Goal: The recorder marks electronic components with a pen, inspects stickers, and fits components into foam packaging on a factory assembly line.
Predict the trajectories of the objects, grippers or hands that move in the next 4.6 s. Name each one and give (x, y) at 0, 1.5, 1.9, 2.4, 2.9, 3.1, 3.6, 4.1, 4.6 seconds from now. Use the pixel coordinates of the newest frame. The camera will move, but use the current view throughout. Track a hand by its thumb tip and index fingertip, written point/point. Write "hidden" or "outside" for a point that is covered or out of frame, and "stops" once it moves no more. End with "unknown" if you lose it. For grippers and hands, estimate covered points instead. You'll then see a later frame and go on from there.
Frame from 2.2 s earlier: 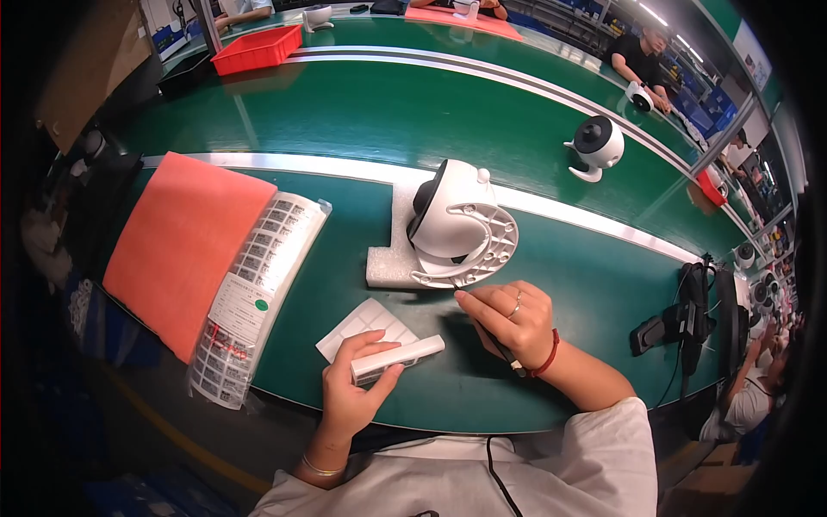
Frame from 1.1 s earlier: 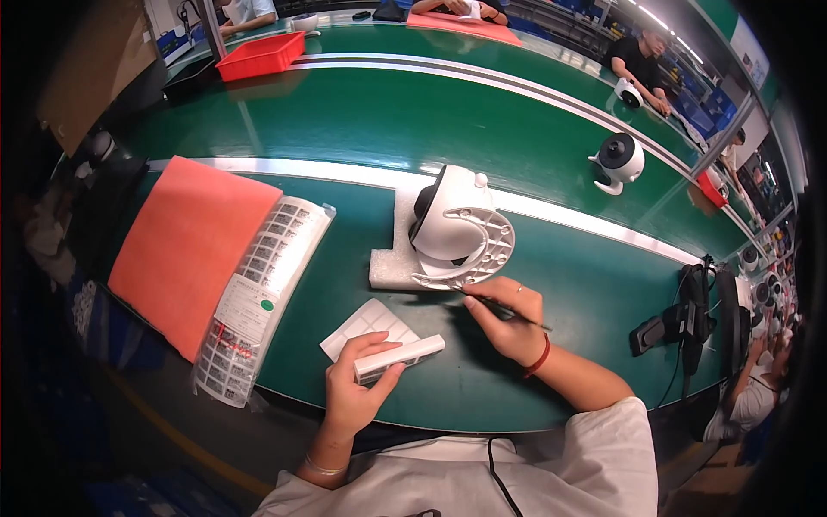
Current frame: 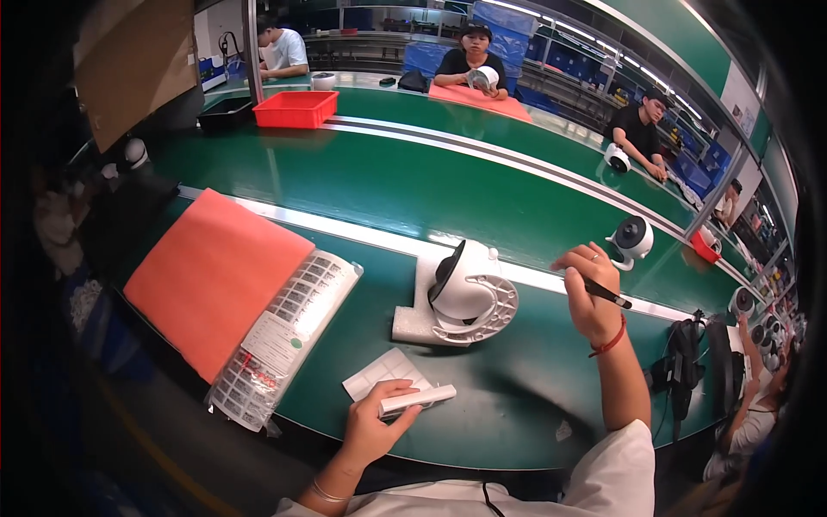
white round camera with curved stand: (467, 287) (564, 212) (651, 239) stops
black tweezers: (598, 290) (529, 244) (517, 254) stops
right hand: (570, 275)/(560, 271) (534, 252)/(537, 245) (514, 255)/(521, 257) (512, 260)/(518, 259) (509, 258)/(517, 261) (509, 258)/(517, 261) (513, 253)/(522, 260) stops

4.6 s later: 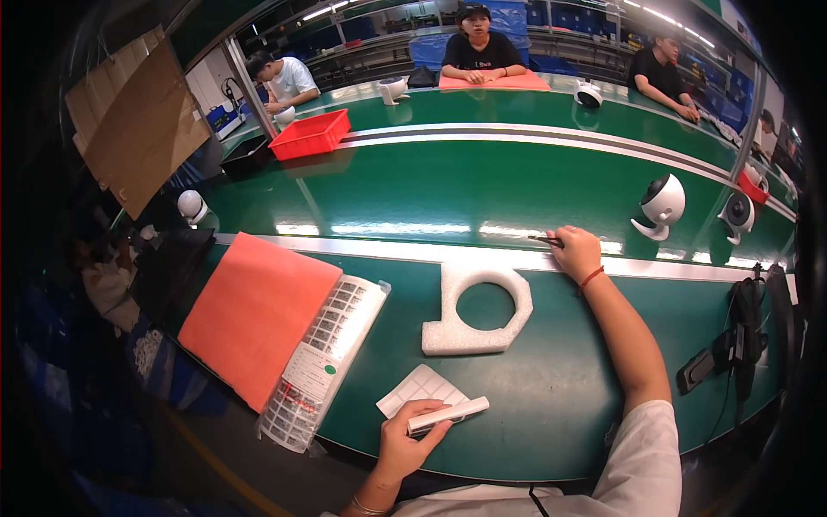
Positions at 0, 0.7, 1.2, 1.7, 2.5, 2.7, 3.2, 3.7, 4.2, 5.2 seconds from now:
black tweezers: (550, 240) (551, 240) (551, 241) (564, 234) (548, 241) (552, 231) (598, 194) (547, 244) (557, 247) (555, 254)
curled sticker sheet: (435, 405) (435, 406) (434, 405) (441, 404) (433, 405) (432, 405) (432, 405) (434, 404) (467, 422) (498, 405)
left hand: (448, 422)/(438, 403) (448, 423)/(437, 404) (453, 420)/(445, 401) (457, 420)/(449, 400) (445, 423)/(436, 404) (446, 423)/(436, 404) (446, 422)/(435, 404) (445, 420)/(432, 397) (475, 428)/(453, 371) (506, 398)/(480, 350)
right hand: (550, 233)/(560, 242) (550, 235)/(559, 242) (555, 243)/(561, 243) (560, 233)/(569, 237) (544, 243)/(559, 244) (541, 236)/(561, 236) (599, 183)/(583, 207) (546, 216)/(527, 237) (565, 208)/(559, 265) (569, 211)/(558, 264)

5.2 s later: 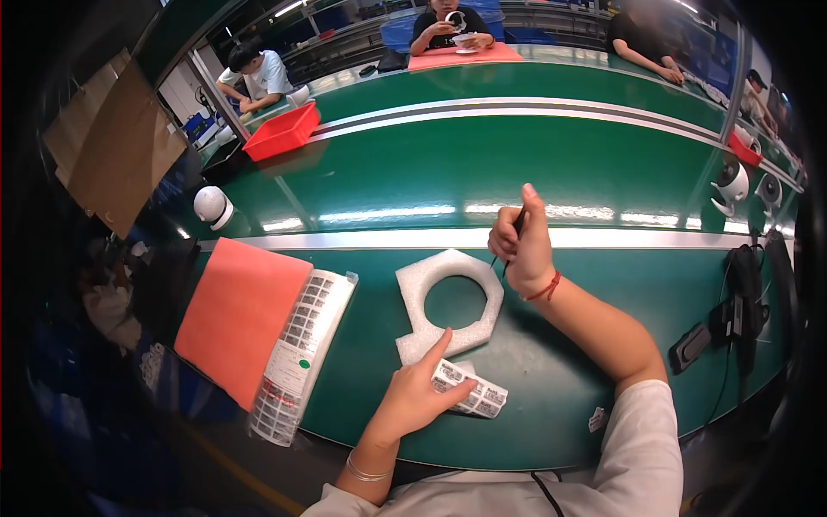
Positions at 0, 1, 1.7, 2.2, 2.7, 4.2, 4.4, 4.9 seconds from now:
white foam holder with round hole: (448, 306) (456, 313) (461, 320) (453, 305) (452, 325) (432, 345) stops
black tweezers: (516, 230) (466, 233) (521, 218) (520, 216) (540, 188) (396, 221) (314, 254) (324, 233)
curled sticker sheet: (469, 390) (462, 395) (480, 394) (473, 391) (475, 397) (410, 398) stops
left hand: (475, 383)/(448, 334) (462, 386)/(447, 336) (484, 383)/(464, 338) (478, 389)/(458, 333) (480, 388)/(464, 349) (434, 419)/(423, 404) (432, 423)/(422, 405) (420, 427)/(408, 408)
right hand: (527, 183)/(520, 240) (448, 225)/(458, 262) (494, 205)/(509, 247) (501, 193)/(514, 231) (521, 169)/(520, 215) (397, 222)/(393, 207) (320, 247)/(316, 238) (303, 217)/(291, 213)

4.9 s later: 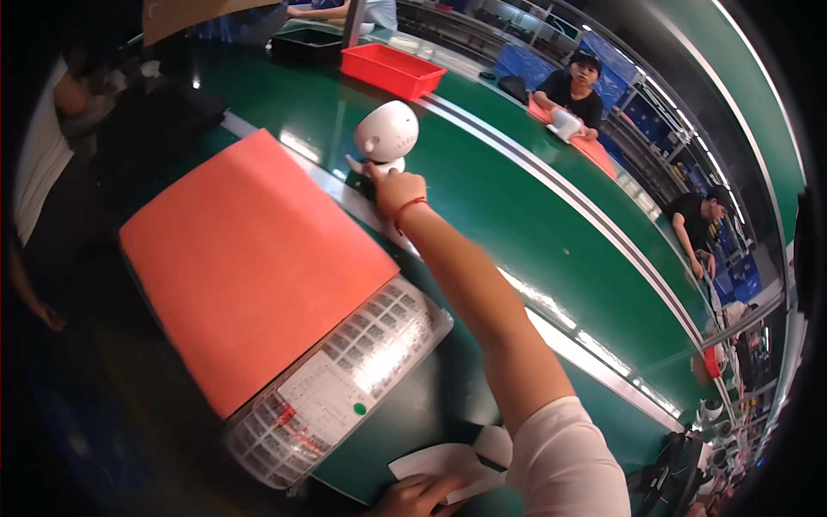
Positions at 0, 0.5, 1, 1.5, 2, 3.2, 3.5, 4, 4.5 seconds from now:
white round camera with curved stand: (386, 134) (443, 162) (640, 363) (620, 441) (599, 433) (579, 413) stops
black tweezers: (407, 224) (427, 209) (644, 374) (622, 460) (608, 424) (654, 489) (638, 482) (600, 497) (581, 511)
curled sticker sheet: (452, 472) (453, 472) (457, 470) (497, 475) (525, 500) (542, 488) (547, 476) (549, 478) (504, 497)
left hand: (460, 498)/(461, 482) (463, 494)/(462, 478) (466, 495)/(470, 472) (526, 488)/(535, 444) (518, 510)/(521, 494) (527, 481)/(531, 474) (537, 475)/(543, 455) (538, 478)/(545, 453) (494, 492)/(500, 456)
right hand: (383, 184)/(369, 167) (432, 211)/(440, 204) (624, 387)/(635, 385) (604, 463)/(617, 453) (593, 437)/(608, 422) (676, 497)/(640, 472) (616, 502)/(628, 467) (576, 499)/(593, 489) (580, 506)/(583, 504)

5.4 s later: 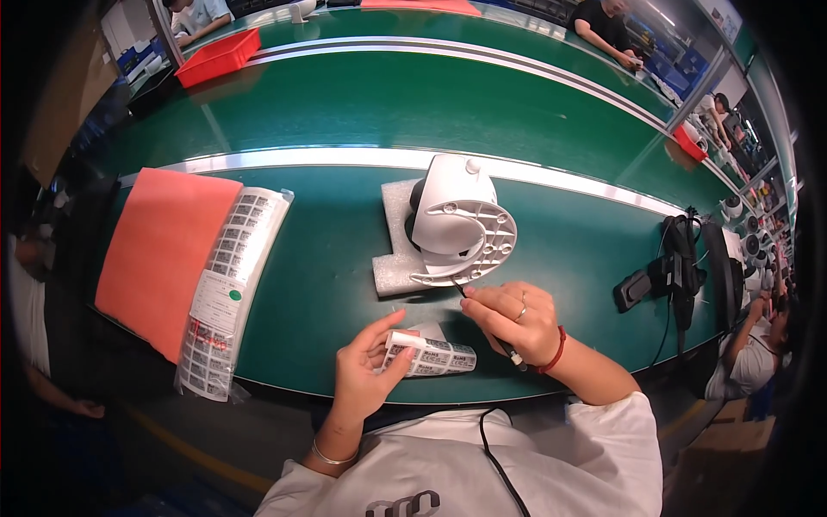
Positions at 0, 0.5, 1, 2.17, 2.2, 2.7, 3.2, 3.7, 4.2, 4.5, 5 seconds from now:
white round camera with curved stand: (457, 213) (457, 213) (457, 213) (522, 81) (521, 83) (524, 78) (549, 66) stops
black tweezers: (488, 323) (508, 300) (525, 296) (501, 121) (501, 121) (496, 146) (494, 147) (502, 147) stops
curled sticker sheet: (430, 353) (431, 355) (361, 343) (361, 336) (359, 336) (360, 330) (363, 331) (365, 332) (363, 329) stops
left hand: (410, 351)/(400, 312) (411, 355)/(400, 316) (361, 360)/(342, 340) (366, 359)/(354, 346) (365, 360)/(353, 346) (361, 355)/(352, 340) (382, 359)/(363, 345) (377, 358)/(367, 354) (380, 354)/(369, 350) stops
right hand: (482, 316)/(472, 302) (485, 300)/(485, 287) (504, 292)/(499, 275) (507, 132)/(513, 129) (502, 135)/(509, 131) (493, 146)/(501, 140) (495, 150)/(499, 139) (500, 148)/(505, 144) stops

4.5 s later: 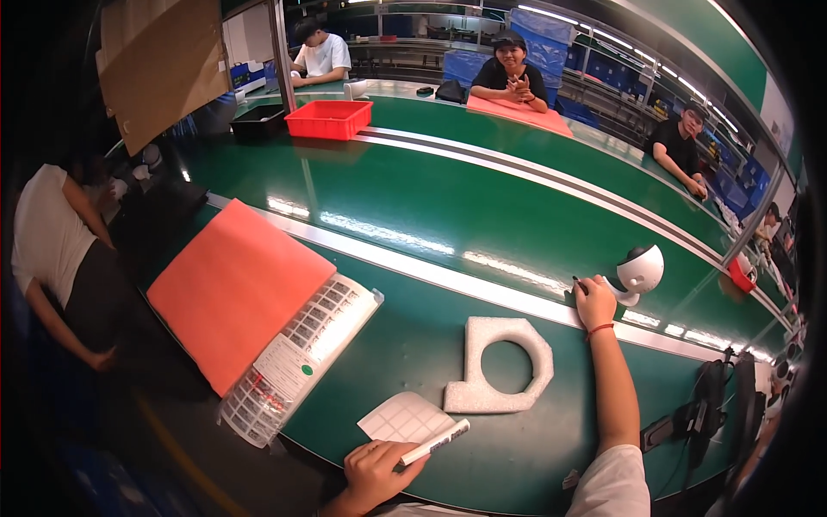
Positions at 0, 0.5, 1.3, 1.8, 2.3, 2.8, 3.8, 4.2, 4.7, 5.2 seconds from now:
white foam holder with round hole: (499, 367) (499, 367) (499, 367) (498, 365) (500, 366) (507, 357) (532, 367) (547, 380) (575, 338) (565, 327)
black tweezers: (581, 286) (578, 285) (609, 274) (556, 313) (559, 322) (577, 309) (587, 304) (618, 299) (619, 301) (651, 284)
right hand: (576, 285)/(579, 286) (573, 285)/(578, 284) (600, 259)/(594, 274) (541, 315)/(544, 315) (543, 327)/(546, 318) (562, 312)/(564, 308) (571, 303)/(573, 300) (624, 286)/(617, 282) (607, 298)/(617, 291) (662, 275)/(655, 277)

